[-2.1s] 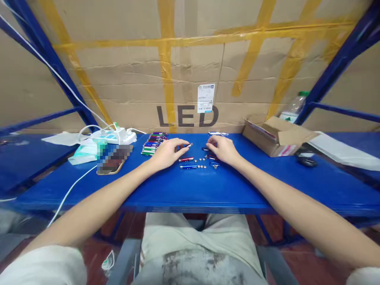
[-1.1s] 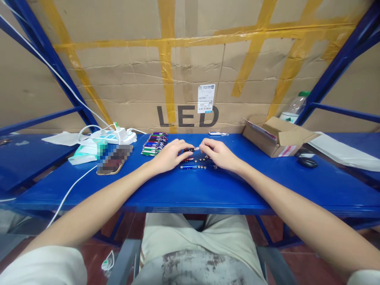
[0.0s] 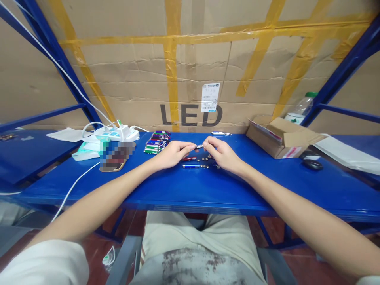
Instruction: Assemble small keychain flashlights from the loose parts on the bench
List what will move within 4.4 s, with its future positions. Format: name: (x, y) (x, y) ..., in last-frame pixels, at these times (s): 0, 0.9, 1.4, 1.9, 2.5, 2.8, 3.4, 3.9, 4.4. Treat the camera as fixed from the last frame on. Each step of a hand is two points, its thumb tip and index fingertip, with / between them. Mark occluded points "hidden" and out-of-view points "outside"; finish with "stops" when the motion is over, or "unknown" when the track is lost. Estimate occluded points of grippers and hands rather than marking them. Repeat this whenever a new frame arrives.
left hand: (197, 146)/(196, 154) (194, 143)/(195, 148) (195, 143)/(195, 147) (194, 144)/(194, 147) stops
right hand: (203, 142)/(207, 151) (209, 145)/(215, 152) (207, 148)/(212, 155) (209, 144)/(212, 150) (214, 154)/(215, 155) (216, 157)/(216, 157) (213, 149)/(210, 149) (203, 148)/(200, 146) (209, 148)/(209, 148)

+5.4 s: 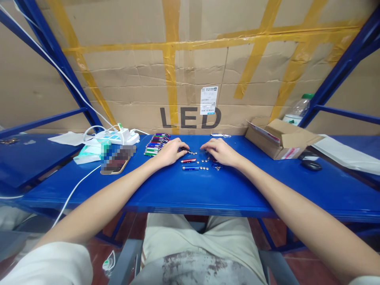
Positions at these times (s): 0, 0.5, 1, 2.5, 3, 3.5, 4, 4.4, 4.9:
left hand: (187, 151)/(189, 149) (187, 152)/(187, 151) (188, 153)/(189, 151) (192, 160)/(190, 161) (192, 158)/(188, 159) (196, 163)/(193, 159) (195, 166)/(193, 161) (190, 153)/(192, 154) (186, 153)/(190, 151)
right hand: (208, 148)/(200, 150) (208, 151)/(193, 154) (208, 151)/(194, 155) (210, 149)/(203, 152) (207, 155)/(209, 158) (208, 150)/(209, 154) (211, 147)/(212, 150) (214, 148)/(213, 150) (213, 149)/(208, 149)

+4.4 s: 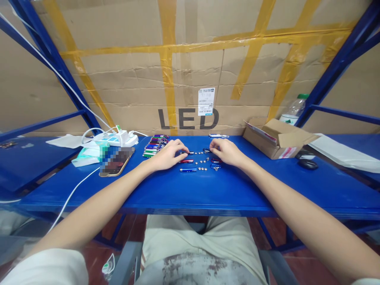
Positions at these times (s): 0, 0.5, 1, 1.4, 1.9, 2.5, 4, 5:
left hand: (188, 154)/(190, 154) (184, 154)/(189, 152) (183, 154)/(185, 152) (184, 147)/(184, 148) (194, 168)/(191, 164) (194, 172)/(193, 169) (195, 164)/(194, 162) (195, 163)/(194, 161)
right hand: (212, 149)/(211, 150) (212, 150)/(207, 150) (211, 151)/(207, 150) (213, 148)/(211, 149) (213, 147)/(214, 151) (212, 148)/(213, 152) (200, 168)/(200, 169) (198, 163)/(201, 167)

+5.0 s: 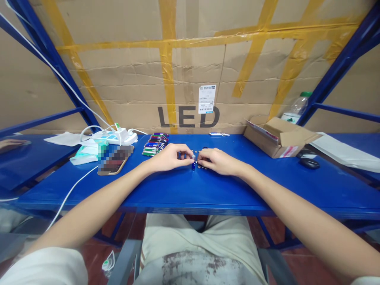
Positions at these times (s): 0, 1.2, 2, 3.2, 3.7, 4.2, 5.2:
right hand: (198, 161)/(201, 165) (203, 160)/(204, 165) (201, 168)/(205, 169) (202, 167)/(203, 163) (202, 167)/(201, 168) (203, 169)/(203, 169) (202, 160)/(201, 159)

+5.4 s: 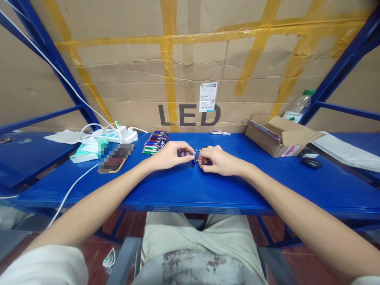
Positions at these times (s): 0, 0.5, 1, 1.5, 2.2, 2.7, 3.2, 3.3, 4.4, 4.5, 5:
right hand: (203, 166)/(203, 167) (203, 168)/(200, 164) (203, 168)/(201, 165) (205, 157)/(204, 147) (200, 158)/(199, 145) (201, 158)/(199, 145) (200, 157)/(199, 145) (201, 157)/(199, 145) (208, 166)/(203, 161) (208, 166)/(203, 161) (206, 158)/(205, 148)

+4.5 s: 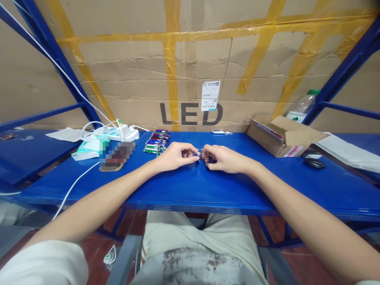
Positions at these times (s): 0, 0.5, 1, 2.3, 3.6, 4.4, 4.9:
right hand: (209, 165)/(205, 160) (208, 157)/(207, 147) (205, 158)/(202, 143) (212, 164)/(207, 158) (209, 158)/(206, 147) (207, 159)/(205, 148) (213, 151)/(210, 147)

